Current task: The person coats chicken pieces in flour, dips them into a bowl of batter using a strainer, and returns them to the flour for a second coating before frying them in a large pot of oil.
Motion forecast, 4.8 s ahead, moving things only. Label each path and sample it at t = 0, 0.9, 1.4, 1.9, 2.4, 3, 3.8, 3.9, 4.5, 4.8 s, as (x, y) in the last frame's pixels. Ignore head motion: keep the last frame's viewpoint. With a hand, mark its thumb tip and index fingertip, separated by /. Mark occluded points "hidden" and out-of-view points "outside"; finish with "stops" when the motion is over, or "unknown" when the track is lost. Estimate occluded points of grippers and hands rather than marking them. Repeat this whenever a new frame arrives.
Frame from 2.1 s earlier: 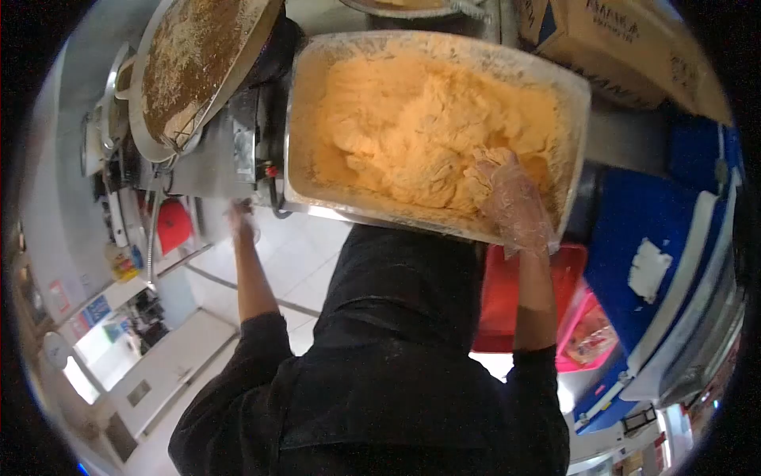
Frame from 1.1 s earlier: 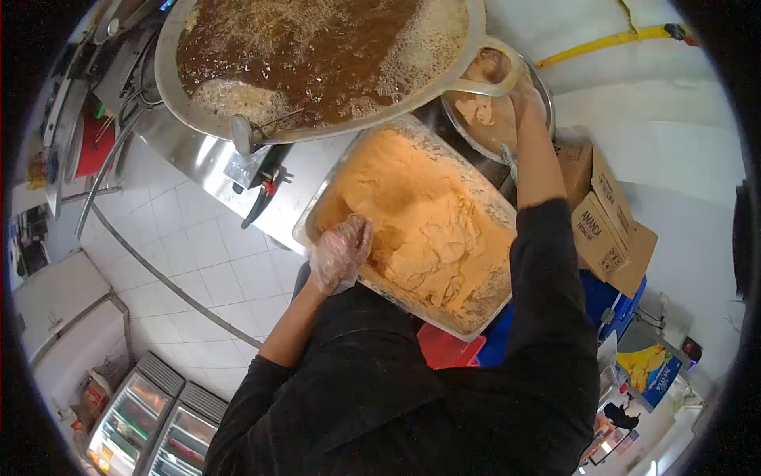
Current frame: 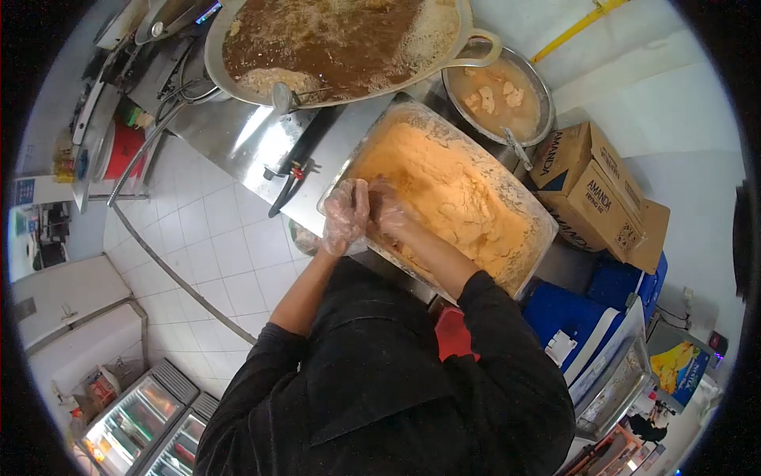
floured chicken piece: hidden hidden hidden hidden hidden hidden (511, 243) (525, 229) (513, 110) (517, 114)
left hand: (363, 184)/(363, 190) (363, 185)/(362, 195) (367, 182)/(364, 190) (374, 192)/(371, 194) (374, 194)/(370, 195) (372, 193)/(367, 197) (371, 205)/(369, 194) (373, 192)/(369, 190) stops
right hand: (371, 208)/(373, 197) (507, 74)/(514, 72) (538, 82)/(540, 85) (446, 242)/(433, 218) (412, 251)/(405, 240) (429, 248)/(420, 237) (502, 242)/(511, 234) (517, 231)/(526, 225) (516, 104)/(520, 97) (393, 222)/(399, 218)

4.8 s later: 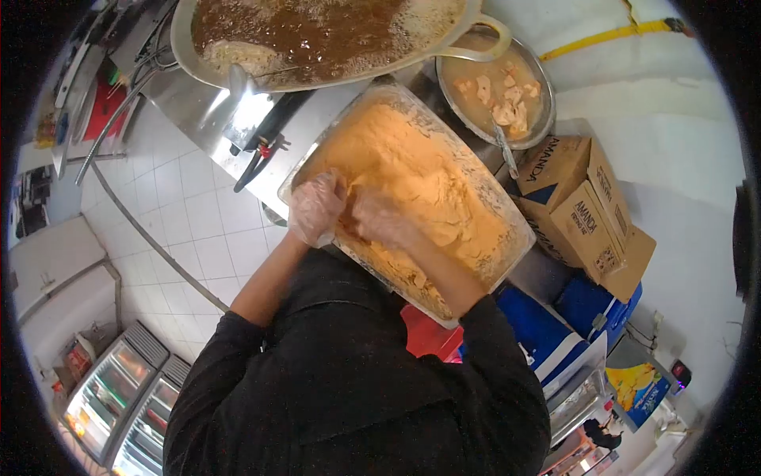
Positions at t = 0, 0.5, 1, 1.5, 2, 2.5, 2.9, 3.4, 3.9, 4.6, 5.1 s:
metal mesh strainer: (499, 137) (499, 137) (499, 137) (499, 137) (499, 137) (499, 137) (499, 137) (499, 137) (499, 137) (499, 137) (493, 123)
left hand: (343, 180)/(334, 187) (338, 181)/(328, 184) (338, 184)/(328, 183) (335, 183)/(329, 186) (335, 184)/(328, 190) (336, 185)/(329, 188) (339, 185)/(333, 187) (341, 186)/(333, 190) (355, 207)/(343, 212) (377, 184)/(364, 186) (376, 184)/(362, 188)
right hand: (359, 213)/(366, 208) (462, 275)/(461, 262) (439, 243)/(440, 224) (394, 223)/(395, 202) (428, 176)/(435, 168) (463, 230)/(472, 207) (372, 199)/(372, 198) (468, 239)/(472, 236) (408, 213)/(409, 217) (461, 193)/(463, 190) (505, 128)/(493, 135)

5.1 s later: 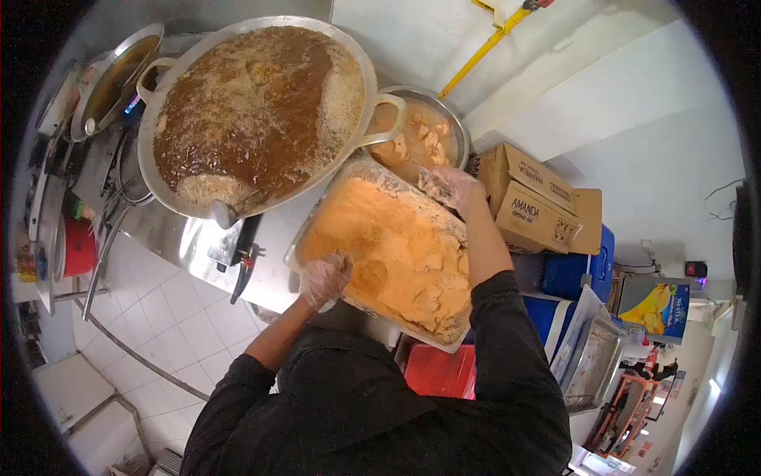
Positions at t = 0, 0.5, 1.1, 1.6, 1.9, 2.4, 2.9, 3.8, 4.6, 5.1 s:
metal mesh strainer: (420, 174) (425, 168) (431, 155) (435, 154) (423, 163) (412, 161) (440, 168) (457, 148) (408, 255) (424, 260)
scoop of battered chicken pieces: hidden hidden hidden hidden hidden (395, 148) (421, 129) (444, 100) (383, 220) (352, 255)
left hand: (348, 259)/(339, 267) (345, 258)/(337, 268) (346, 258)/(337, 264) (345, 259)/(335, 268) (345, 258)/(336, 267) (345, 260)/(338, 262) (347, 259)/(336, 268) (345, 258)/(336, 263) (332, 246)/(326, 260) (334, 250)/(330, 244)
right hand: (430, 174)/(423, 183) (421, 173)/(418, 183) (442, 196)/(444, 194) (436, 185)/(438, 191) (433, 187)/(436, 185) (431, 177)/(427, 187) (457, 194)/(452, 209) (472, 191)/(463, 210) (412, 311)/(419, 314) (445, 310)/(436, 315)

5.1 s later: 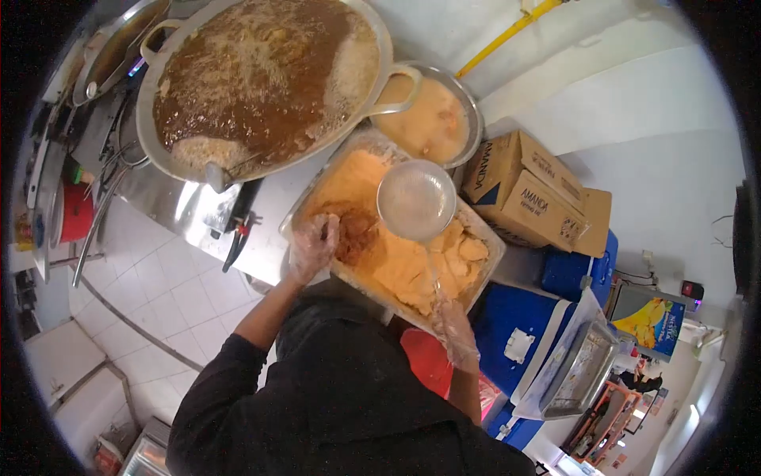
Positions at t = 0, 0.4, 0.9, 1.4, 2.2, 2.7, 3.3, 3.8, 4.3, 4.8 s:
metal mesh strainer: (426, 242) (475, 114) (476, 115) (458, 142) (436, 134) (433, 123) (437, 130) (449, 151) (453, 150) (469, 137)
scoop of battered chicken pieces: hidden hidden hidden hidden (419, 98) (417, 96) (422, 97) (435, 111) (440, 108) (455, 93)
left hand: (333, 223)/(329, 216) (333, 220)/(329, 223) (338, 224)/(332, 227) (345, 233)/(335, 237) (335, 239)/(339, 224) (349, 229)/(338, 236) (347, 230)/(336, 238) (339, 240)/(341, 227) stops
right hand: (443, 297)/(433, 300) (486, 145)/(492, 150) (499, 123)/(509, 129) (489, 157)/(498, 174) (443, 145)/(442, 160) (445, 148)/(445, 162) (451, 158)/(444, 176) (461, 182)/(452, 199) (464, 181)/(456, 201) (478, 174)/(469, 193)

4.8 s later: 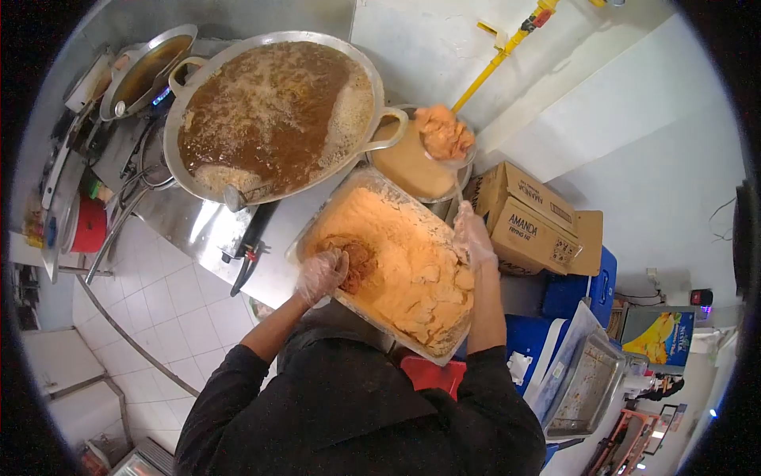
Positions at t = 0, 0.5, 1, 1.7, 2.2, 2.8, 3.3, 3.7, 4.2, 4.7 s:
metal mesh strainer: (454, 169) (467, 149) (423, 240) (449, 196) (458, 152) (420, 192) (419, 167) (421, 163) (438, 160) (438, 168)
scoop of battered chicken pieces: (444, 132) (461, 109) (401, 202) (363, 232) stops
scoop of battered chicken pieces: hidden hidden hidden hidden hidden hidden (407, 149) (414, 136) (427, 125) (431, 135)
right hand: (464, 203)/(458, 221) (476, 193)/(466, 210) (425, 288)/(428, 296) (454, 247)/(458, 254) (469, 174)/(477, 183) (437, 193)/(440, 208) (428, 180)/(420, 193) (431, 183)/(426, 195) (451, 187)/(444, 206) (447, 199)/(441, 212)

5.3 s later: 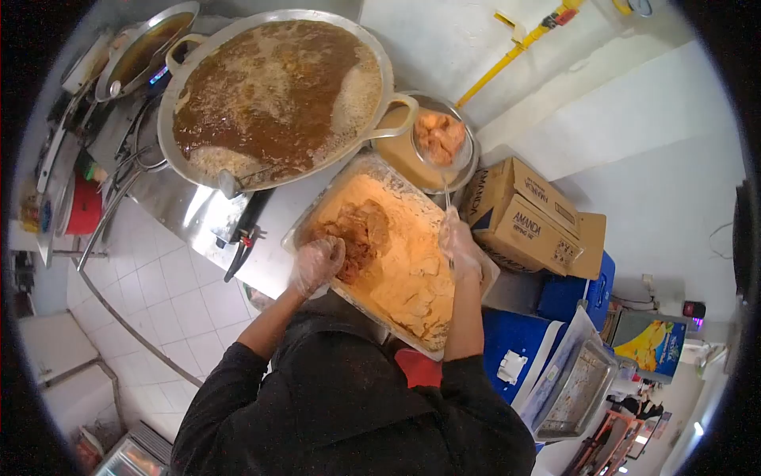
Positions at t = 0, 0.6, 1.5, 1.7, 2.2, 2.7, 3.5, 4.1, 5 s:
metal mesh strainer: (444, 174) (414, 251) (466, 147) (453, 168) (415, 160) (441, 183) stops
scoop of battered chicken pieces: (440, 137) (374, 229) stops
right hand: (456, 206)/(444, 221) (407, 303)/(410, 311) (490, 167)/(498, 171) (484, 183)/(494, 194) (435, 180)/(432, 193) (424, 257)/(430, 262) (439, 291)/(438, 275) (415, 291)/(424, 275) (435, 292)/(451, 273)

